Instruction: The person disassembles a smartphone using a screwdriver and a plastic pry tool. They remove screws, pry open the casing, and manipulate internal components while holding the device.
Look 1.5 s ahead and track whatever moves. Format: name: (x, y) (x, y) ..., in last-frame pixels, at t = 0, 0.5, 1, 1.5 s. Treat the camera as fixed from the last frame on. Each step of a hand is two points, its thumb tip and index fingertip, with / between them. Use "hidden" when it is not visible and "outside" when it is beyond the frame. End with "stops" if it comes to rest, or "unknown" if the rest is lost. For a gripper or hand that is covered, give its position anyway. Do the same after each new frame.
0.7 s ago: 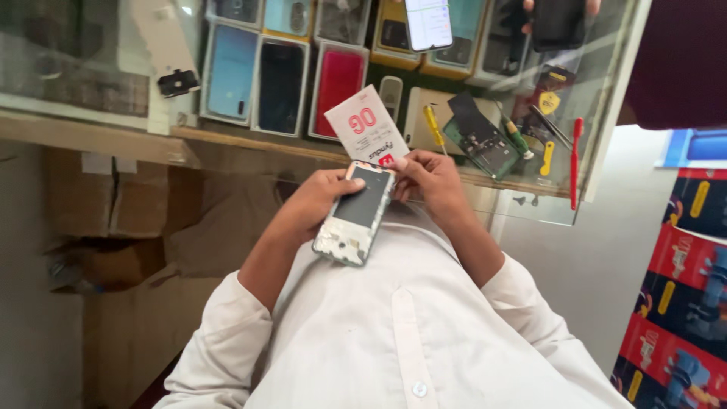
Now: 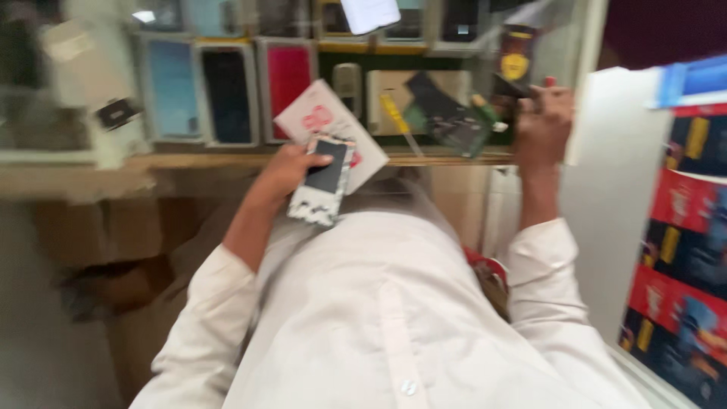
opened smartphone frame: (321, 180) (332, 179) (312, 197) (329, 193)
metal tweezers: (523, 91) (511, 99) (355, 139) (366, 158)
left hand: (330, 160)/(334, 157) (339, 160)/(342, 160) (312, 176)/(318, 173) (328, 171)/(331, 176)
right hand: (528, 102)/(535, 90) (501, 103)/(511, 95) (359, 134)/(365, 131) (352, 156)/(363, 150)

